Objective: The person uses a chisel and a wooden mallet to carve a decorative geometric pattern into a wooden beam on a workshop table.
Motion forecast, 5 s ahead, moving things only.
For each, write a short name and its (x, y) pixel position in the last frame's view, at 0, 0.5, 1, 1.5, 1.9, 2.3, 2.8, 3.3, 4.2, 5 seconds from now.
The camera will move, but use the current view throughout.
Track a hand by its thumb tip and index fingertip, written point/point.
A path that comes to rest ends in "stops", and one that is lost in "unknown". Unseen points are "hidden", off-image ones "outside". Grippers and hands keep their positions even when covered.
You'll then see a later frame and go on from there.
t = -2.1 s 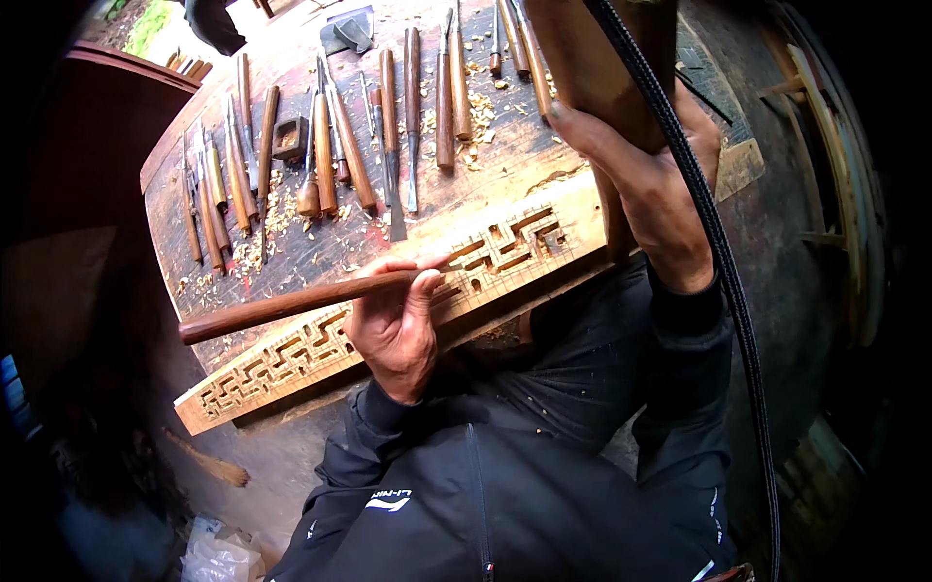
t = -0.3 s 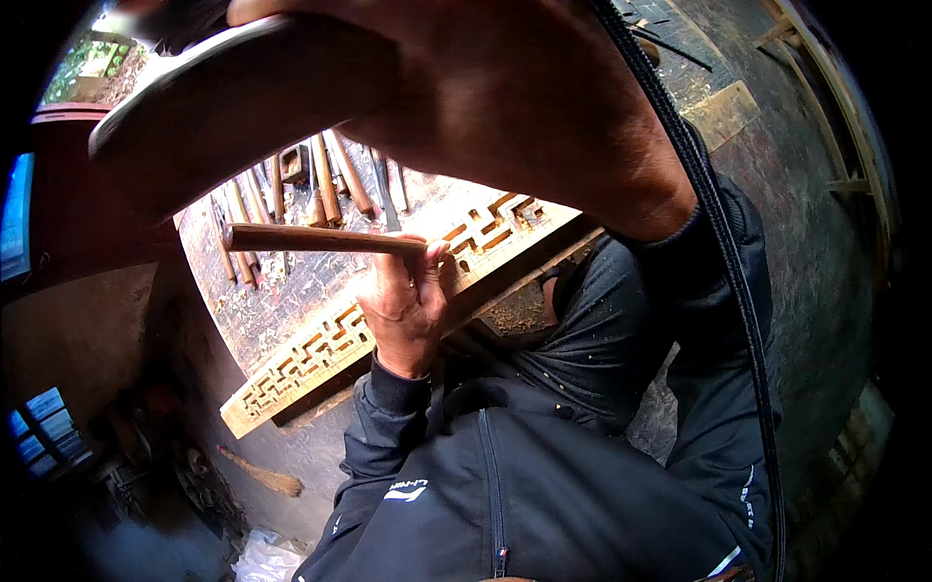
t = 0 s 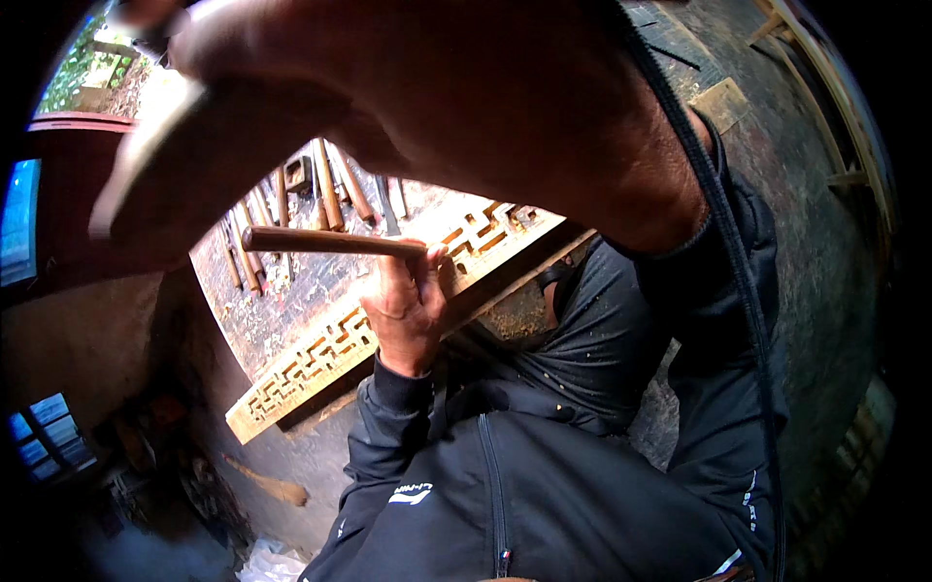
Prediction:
long chisel with brown wooden handle: (344, 243) (324, 286) (327, 271) (328, 266) (326, 256) (337, 262) (341, 263) (346, 250) (334, 309) (324, 301)
wooden mallet: (233, 153) (339, 101) (339, 112) (342, 114) (337, 122) (261, 166) (260, 234) (289, 169) (327, 172) (292, 214)
left hand: (433, 251)/(415, 242) (401, 263)/(393, 256) (413, 257)/(407, 253) (417, 256)/(409, 250) (421, 252)/(409, 249) (426, 258)/(414, 251) (429, 266)/(421, 261) (416, 261)/(405, 243) (420, 272)/(396, 263) (419, 274)/(392, 260)
right hand: (347, 90)/(274, 53) (398, 108)/(349, 66) (396, 111)/(351, 73) (396, 113)/(357, 76) (394, 117)/(356, 83) (349, 118)/(301, 85) (279, 103)/(215, 79) (356, 96)/(315, 61) (389, 128)/(346, 90) (332, 160)/(322, 141)

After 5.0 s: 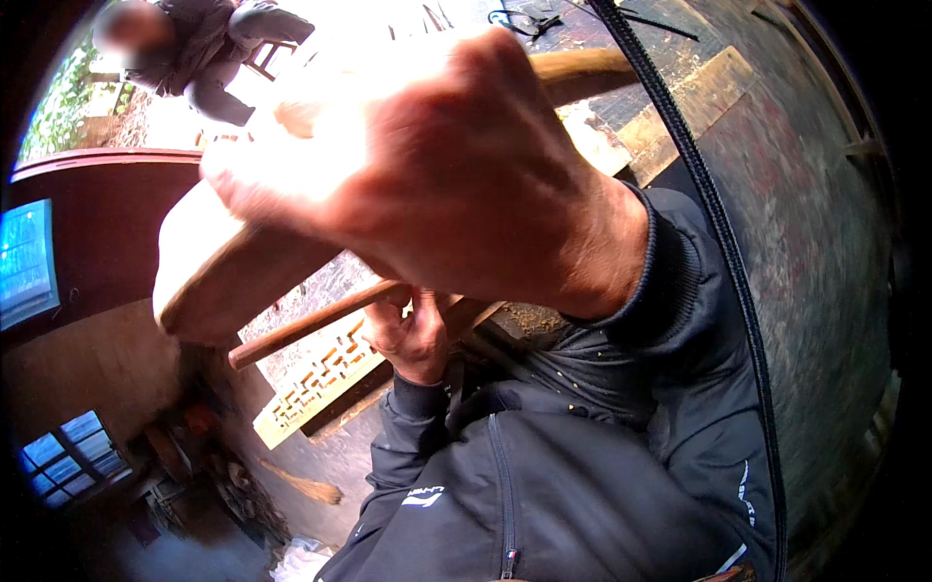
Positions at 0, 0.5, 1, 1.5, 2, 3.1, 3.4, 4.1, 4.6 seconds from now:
long chisel with brown wooden handle: (329, 314) (327, 346) (179, 472) (244, 411) (323, 343) (336, 296) (337, 295) hidden hidden
wooden mallet: (255, 262) (225, 309) (195, 413) (147, 374) (174, 306) (272, 245) (272, 247) (216, 399) (230, 343)
left hand: (422, 281)/(393, 269) (418, 292)/(386, 269) (427, 311)/(391, 279) (439, 295)/(401, 273) (410, 290)/(382, 278) (420, 273)/(406, 265) (421, 273)/(408, 266) (426, 303)/(401, 269) (440, 285)/(424, 265)
right hand: (287, 202)/(270, 189) (270, 226)/(252, 216) (253, 304)/(266, 292) (213, 250)/(205, 234) (212, 186)/(237, 166) (314, 204)/(322, 196) (321, 205)/(327, 193) (259, 335)/(256, 307) (252, 234)/(252, 212)

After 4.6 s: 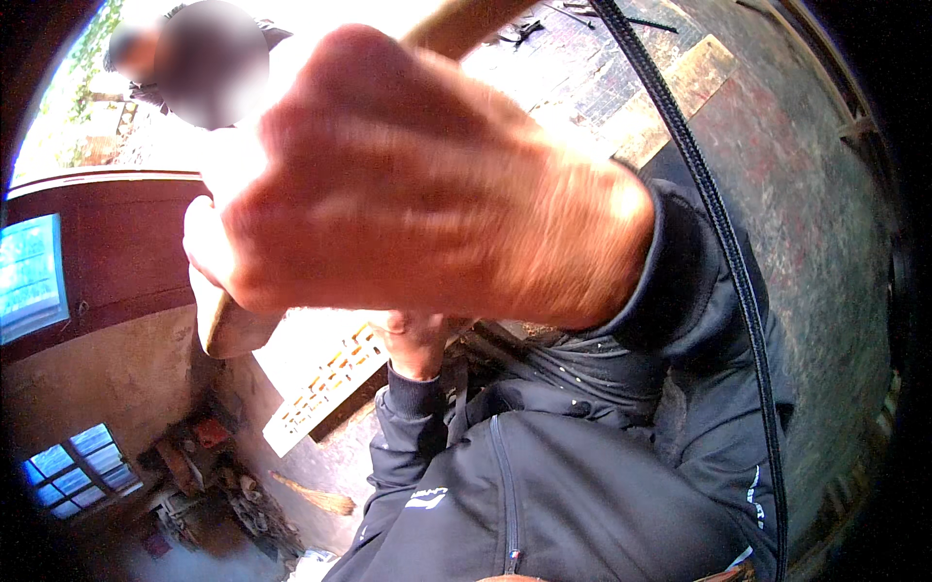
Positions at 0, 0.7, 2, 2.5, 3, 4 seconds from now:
wooden mallet: (236, 320) (272, 216) (182, 322) (257, 233) (279, 216) (287, 216)
left hand: (439, 287)/(423, 267) (416, 275)/(402, 265) (440, 300)/(411, 275) (394, 275)/(388, 272) (408, 282)/(376, 272) (415, 282)/(390, 270)
right hand: (257, 225)/(257, 207) (293, 173)/(297, 159) (287, 241)/(261, 202) (306, 169)/(292, 145) (345, 161)/(306, 133) (349, 169)/(298, 139)

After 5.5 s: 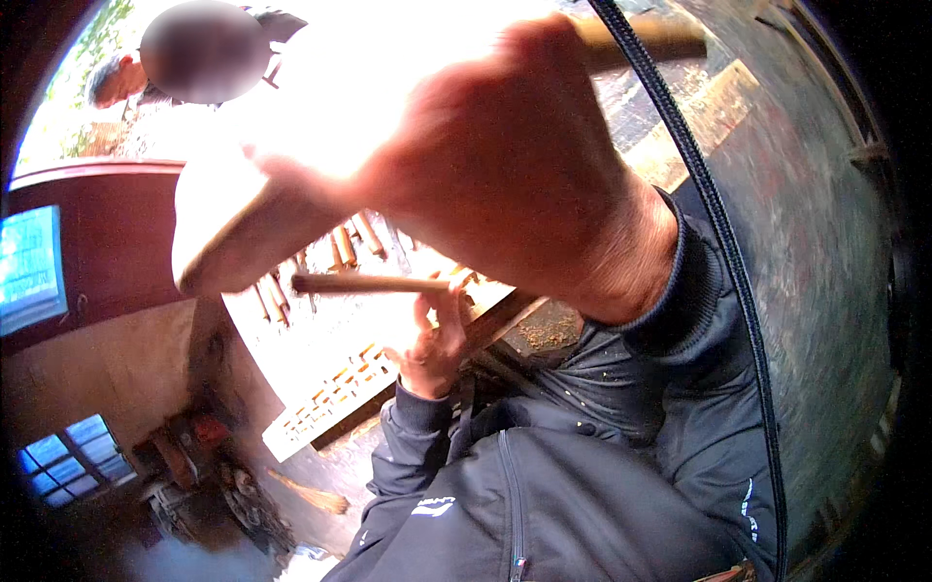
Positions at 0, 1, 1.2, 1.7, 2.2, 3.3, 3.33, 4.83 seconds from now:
long chisel with brown wooden handle: (379, 284) (340, 284) (341, 289) (344, 288) (362, 299) (382, 277) (379, 277) (353, 302)
wooden mallet: (262, 218) (411, 159) (406, 162) (422, 167) (254, 232) (222, 163) (240, 221) (377, 143)
left hand: (450, 294)/(439, 287) (440, 288)/(420, 276) (444, 289)/(423, 278) (444, 291)/(428, 281) (444, 288)/(431, 286) (448, 279)/(438, 275) (449, 279)/(438, 276) (448, 292)/(428, 282)
right hand: (347, 161)/(293, 129) (439, 179)/(387, 111) (433, 188)/(374, 120) (458, 167)/(396, 113) (297, 198)/(197, 155) (309, 145)/(215, 134) (306, 149)/(212, 139) (406, 181)/(333, 109)

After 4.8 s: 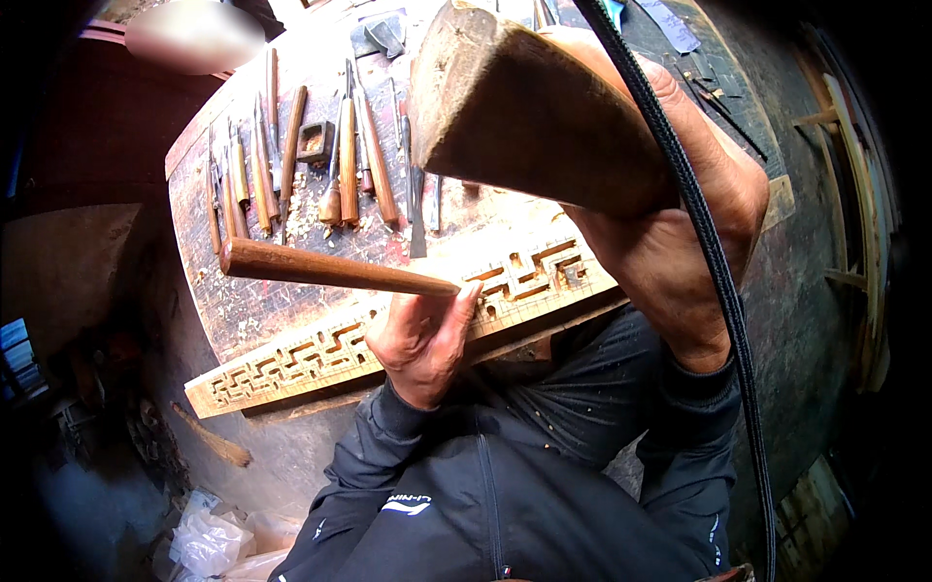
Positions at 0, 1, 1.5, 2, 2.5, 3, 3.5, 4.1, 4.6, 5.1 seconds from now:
long chisel with brown wooden handle: (347, 274) (410, 283) (381, 279) (352, 276) (323, 272) (347, 265) (382, 250) (389, 278) (339, 277) (353, 262)
wooden mallet: (546, 119) (415, 351) (392, 527) (420, 470) (529, 307) (479, 245) (514, 210) (485, 242) (639, 107) (611, 104)
left hand: (461, 291)/(444, 275) (486, 305)/(472, 284) (502, 323)/(479, 293) (488, 302)/(482, 294) (438, 281)/(426, 265) (447, 284)/(449, 270) (458, 289)/(460, 275) (465, 300)/(458, 284) (441, 292)/(426, 271) (466, 298)/(454, 271)
right hand: (534, 176)/(536, 46) (528, 235)/(526, 122) (514, 411)/(573, 368) (586, 339)/(656, 202) (609, 263)/(701, 87) (509, 298)/(607, 102) (606, 189)/(650, 76) (609, 177)/(658, 63) (594, 167)/(646, 71) (575, 171)/(615, 79)

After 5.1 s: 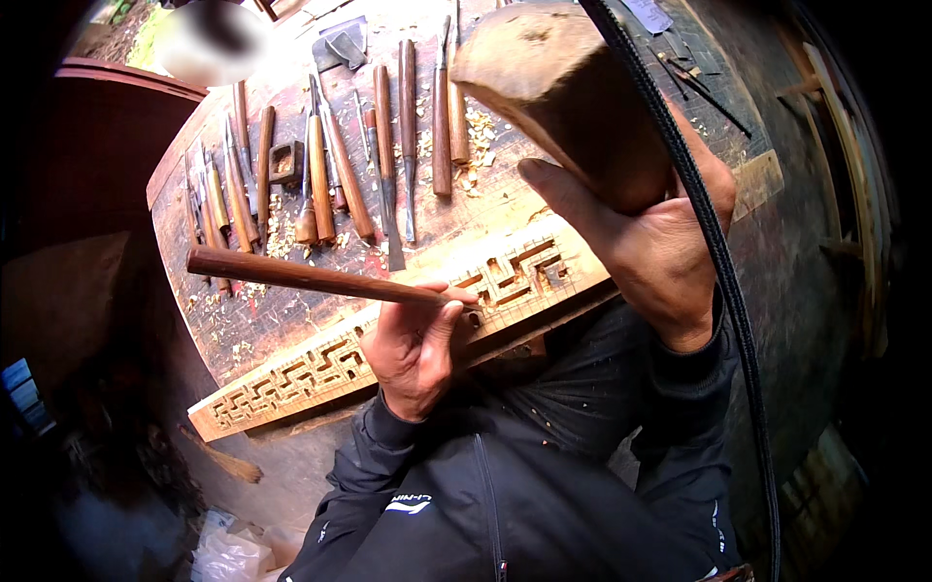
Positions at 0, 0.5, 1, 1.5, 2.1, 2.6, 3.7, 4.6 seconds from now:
long chisel with brown wooden handle: (332, 281) (342, 264) (341, 259) (340, 260) (344, 256) (365, 243) (417, 274) (350, 275)
wooden mallet: (571, 99) (562, 113) (565, 122) (557, 126) (491, 161) (470, 175) (502, 246) (581, 151)
left hand: (447, 306)/(433, 281) (455, 302)/(451, 280) (453, 301)/(446, 279) (457, 297)/(451, 281) (456, 292)/(448, 280) (458, 288)/(457, 280) (472, 294)/(474, 291) (463, 296)/(449, 292)
right hand: (539, 174)/(574, 71) (530, 173)/(564, 77) (540, 165)/(576, 83) (539, 171)/(577, 82) (499, 211)/(522, 106) (550, 185)/(545, 50) (581, 193)/outside (568, 192)/(618, 87)

